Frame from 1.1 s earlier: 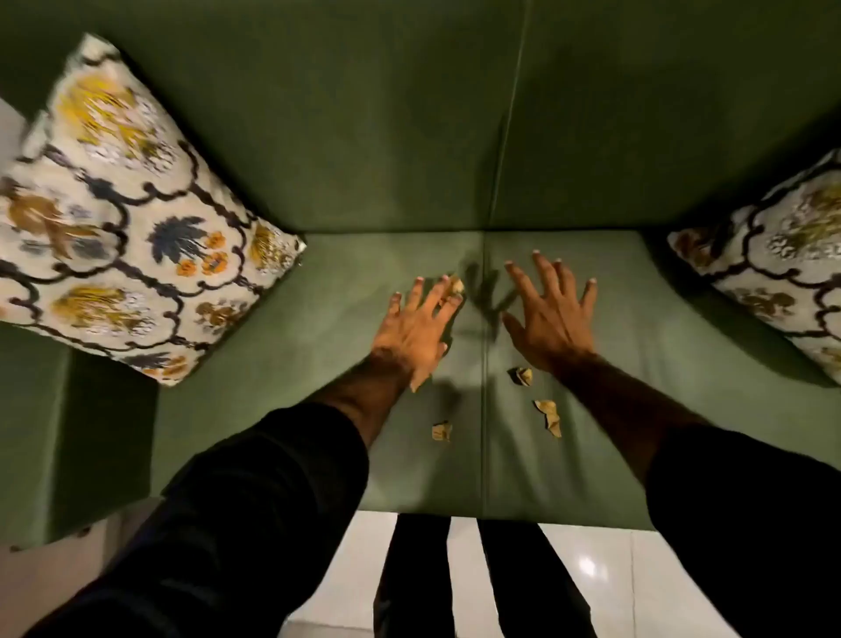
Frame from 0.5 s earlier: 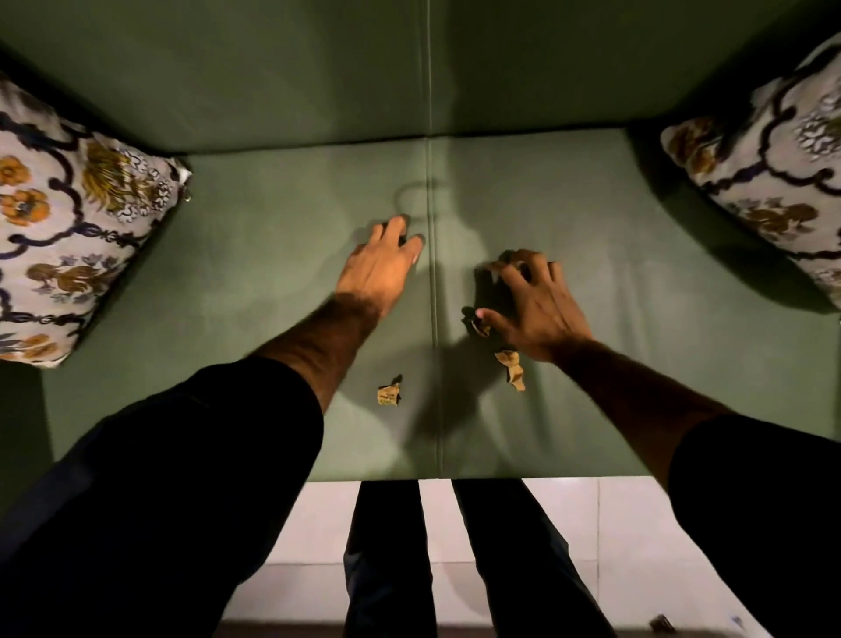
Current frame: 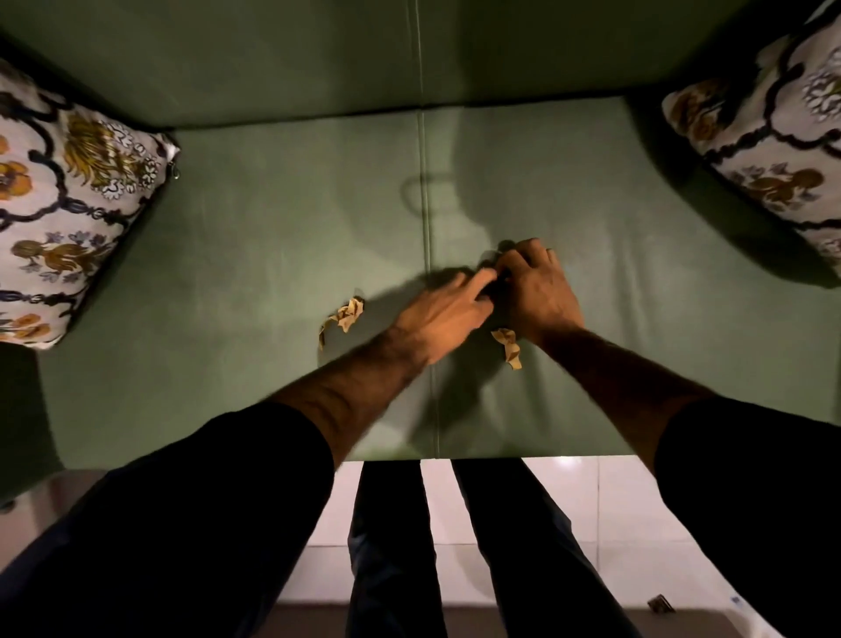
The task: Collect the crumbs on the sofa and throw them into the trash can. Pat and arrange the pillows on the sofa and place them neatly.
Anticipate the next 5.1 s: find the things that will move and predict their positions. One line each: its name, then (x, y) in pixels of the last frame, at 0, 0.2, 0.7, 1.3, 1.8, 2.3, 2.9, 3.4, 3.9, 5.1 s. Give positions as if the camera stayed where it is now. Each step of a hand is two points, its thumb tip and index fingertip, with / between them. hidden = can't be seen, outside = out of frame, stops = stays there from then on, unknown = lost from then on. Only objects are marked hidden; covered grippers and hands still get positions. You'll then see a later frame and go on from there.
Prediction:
crumpled tan scrap with a thin tail: (346, 314) (346, 314) (346, 314) (346, 314) (346, 314) (346, 314) (346, 314) (351, 309) (200, 488) hidden
elongated tan scrap: (507, 346) (507, 346) (507, 346) (507, 346) (507, 346) (507, 346) (500, 363) (418, 349) hidden hidden
left hand: (481, 312)/(495, 296) (484, 313)/(484, 311) (435, 304)/(442, 293) (174, 540)/(176, 518) (198, 542)/(188, 515) (233, 488)/(238, 472) (382, 383)/(397, 372) (331, 348)/(348, 326) (219, 516)/(217, 496) outside
right hand: (501, 291)/(501, 271) (500, 291)/(500, 271) (451, 300)/(447, 292) (203, 506)/(201, 503) (224, 530)/(207, 506) (349, 435)/(344, 419) (502, 371)/(491, 354) (431, 364)/(419, 358) (251, 485)/(247, 485) (81, 285)/(60, 237)

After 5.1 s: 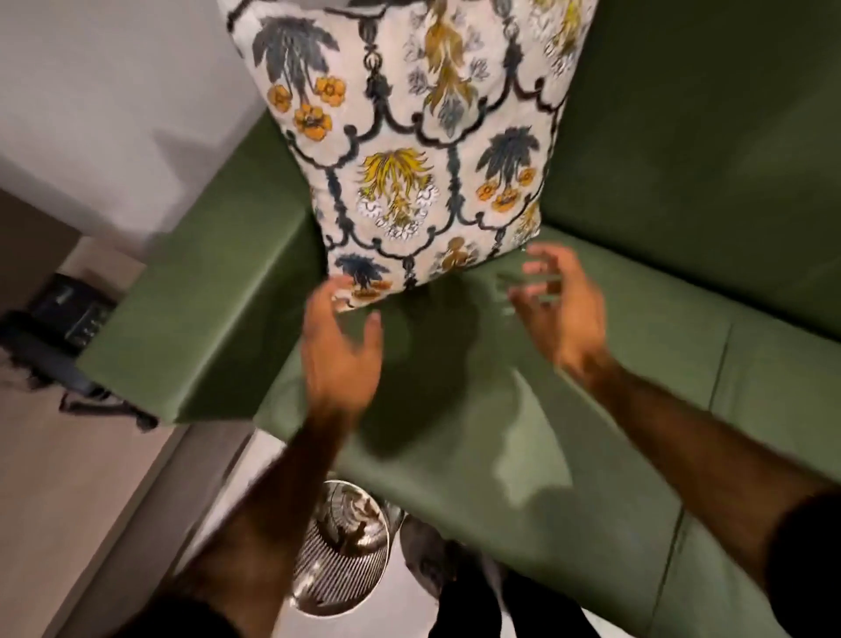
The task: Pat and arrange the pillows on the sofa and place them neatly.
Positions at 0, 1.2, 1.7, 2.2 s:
left hand: (380, 315)/(347, 278) (588, 254)/(524, 226) outside outside
right hand: (509, 290)/(527, 253) (762, 373)/(799, 342) outside outside

